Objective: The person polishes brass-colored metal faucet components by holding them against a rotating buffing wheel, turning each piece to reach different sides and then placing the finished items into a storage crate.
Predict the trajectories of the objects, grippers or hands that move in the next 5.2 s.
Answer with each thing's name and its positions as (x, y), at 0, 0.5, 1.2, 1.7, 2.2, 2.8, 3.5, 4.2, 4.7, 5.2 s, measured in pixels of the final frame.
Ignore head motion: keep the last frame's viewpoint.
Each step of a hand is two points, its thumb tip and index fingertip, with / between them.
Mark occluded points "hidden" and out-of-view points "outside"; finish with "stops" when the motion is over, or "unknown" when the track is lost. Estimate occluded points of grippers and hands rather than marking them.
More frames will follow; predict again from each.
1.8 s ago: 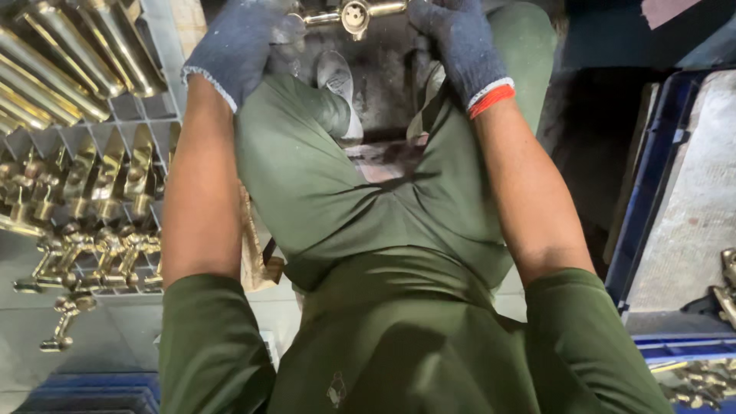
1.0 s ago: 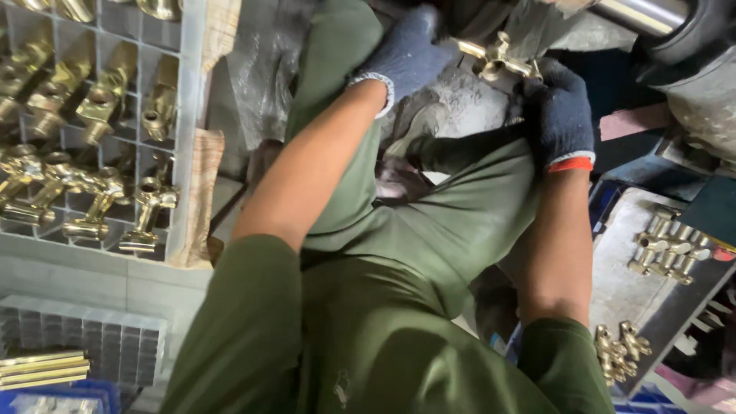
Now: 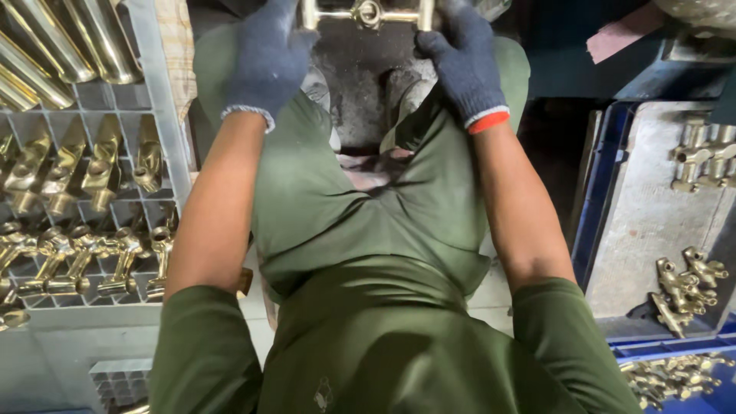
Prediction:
brass cross-shaped faucet body: (368, 14) (360, 26) (429, 28) (414, 106) (417, 133) (358, 2) (421, 17) (415, 113) (373, 23) (345, 16)
left hand: (312, 32)/outside (296, 35)/(301, 38) (377, 23)/(360, 24) (432, 125)/(404, 85) (353, 165)/(335, 118) (298, 34)/(292, 11) (366, 36)/(355, 4) (349, 147)/(334, 67) (312, 50)/outside (280, 22)/(288, 44)
right hand: (424, 37)/(437, 5) (416, 37)/(413, 37) (472, 37)/(464, 36) (384, 105)/(416, 59) (399, 154)/(434, 93) (407, 17)/(407, 19) (463, 37)/(463, 6) (464, 139)/(490, 83) (438, 50)/outside (396, 25)/(401, 41)

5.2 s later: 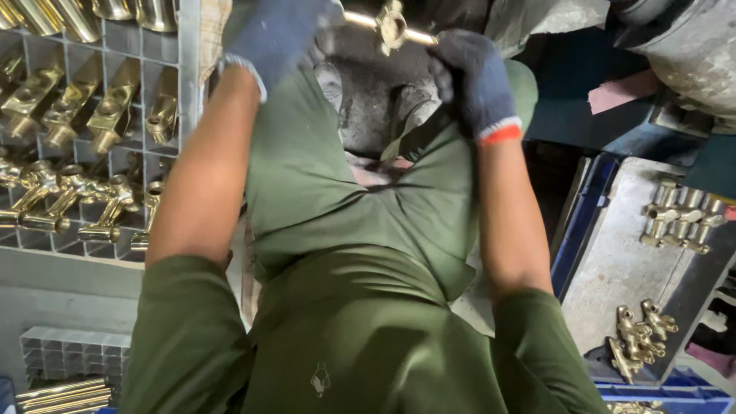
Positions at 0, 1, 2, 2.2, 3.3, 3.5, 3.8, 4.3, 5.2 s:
brass cross-shaped faucet body: (391, 25) (449, 63) (411, 60) (417, 67) (418, 78) (413, 80) (426, 99) (441, 173) (437, 58)
left hand: (328, 19)/(329, 41) (432, 51)/(416, 52) (406, 15)/(410, 21) (437, 83)/(402, 54) (406, 43)/(409, 37) (392, 40)/(392, 45) (442, 100)/(424, 84) (452, 232)/(445, 198) (403, 67)/(406, 51)
right hand: (438, 43)/(438, 58) (453, 105)/(511, 46) (413, 38)/(398, 41) (394, 105)/(411, 99) (411, 93)/(410, 77) (415, 80)/(406, 71) (407, 132)/(417, 96) (471, 159)/(430, 149) (433, 81)/(455, 30)

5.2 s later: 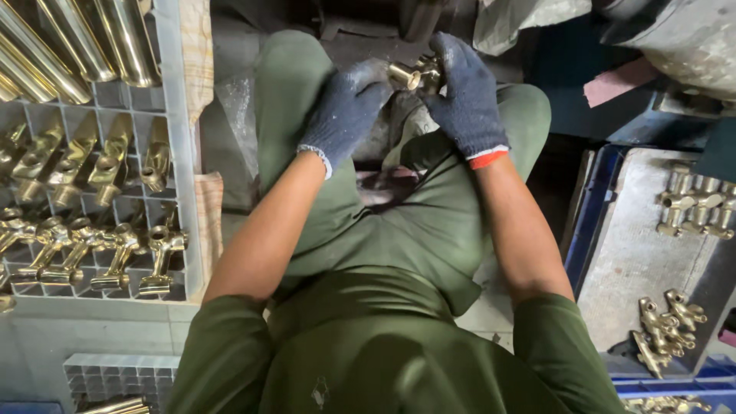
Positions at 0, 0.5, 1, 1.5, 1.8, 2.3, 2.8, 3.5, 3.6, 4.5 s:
brass cross-shaped faucet body: (421, 75) (410, 87) (407, 99) (425, 279) (441, 135) (404, 108) (411, 143) (367, 266) (382, 280) (346, 207)
left hand: (386, 90)/(388, 73) (394, 69)/(397, 57) (396, 65)/(395, 60) (428, 347)/(479, 308) (419, 159)/(426, 126) (385, 75)/(386, 79) (384, 146)/(391, 133) (326, 292)/(342, 271) (356, 317)/(361, 312) (259, 365)/(186, 309)
right hand: (420, 96)/(436, 44) (400, 113)/(400, 81) (407, 114)/(400, 98) (421, 319)/(422, 221) (418, 161)/(448, 110) (392, 123)/(388, 104) (395, 182)/(401, 144) (337, 298)/(328, 256) (364, 305)/(348, 264) (312, 270)/(305, 212)

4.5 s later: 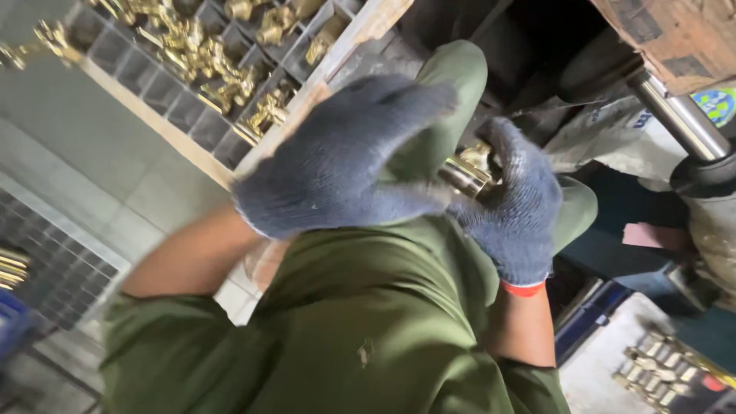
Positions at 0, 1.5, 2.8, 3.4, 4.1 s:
brass cross-shaped faucet body: (473, 170) hidden (113, 83) stops
right hand: (436, 191)/(492, 136) (475, 184)/(477, 183) (481, 185)/(485, 181) (586, 309)/(573, 300) outside

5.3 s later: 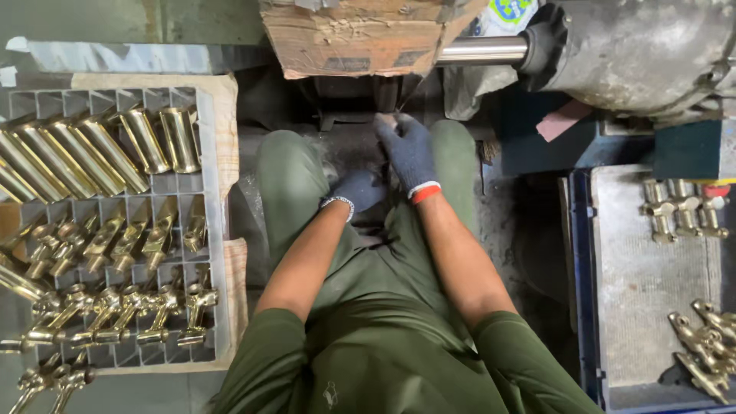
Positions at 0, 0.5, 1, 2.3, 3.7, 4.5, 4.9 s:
brass cross-shaped faucet body: (658, 210) (658, 210) hidden (515, 253) (378, 126) (391, 149) (396, 125)
small polishing compound bar: (388, 120) (685, 173) hidden hidden hidden hidden hidden
left hand: (385, 189)/(378, 186) (374, 196)/(367, 192) (372, 205)/(359, 197) (463, 216)/(465, 179) (367, 121)/(354, 85) (354, 117)/(355, 121) (363, 109)/(367, 110)
right hand: (380, 120)/(383, 123) (669, 164)/(671, 164) unknown

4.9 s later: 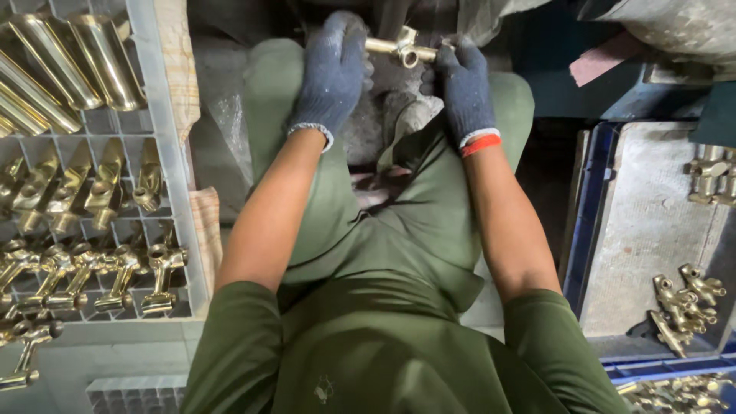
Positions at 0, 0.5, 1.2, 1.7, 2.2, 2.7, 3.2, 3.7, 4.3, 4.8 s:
brass cross-shaped faucet body: (405, 48) (407, 45) (393, 57) (396, 87) (385, 46) (381, 108) (377, 141) (371, 28) (370, 47) (370, 48)
left hand: (365, 29)/(370, 30) (379, 49)/(395, 53) (384, 95)/(383, 108) (362, 110)/(363, 118) (335, 39)/(338, 20) (333, 109)/(297, 59) (335, 137)/(327, 103) (336, 38)/(330, 18) (362, 29)/(361, 18) (344, 32)/(341, 36)
right hand: (442, 45)/(434, 42) (420, 49)/(441, 2) (415, 25)/(412, 9) (439, 58)/(435, 53) (443, 20)/(432, 45) (444, 98)/(441, 67) (439, 143)/(421, 114) (428, 15)/(413, 21) (376, 85)/(375, 88) (384, 107)/(376, 108)

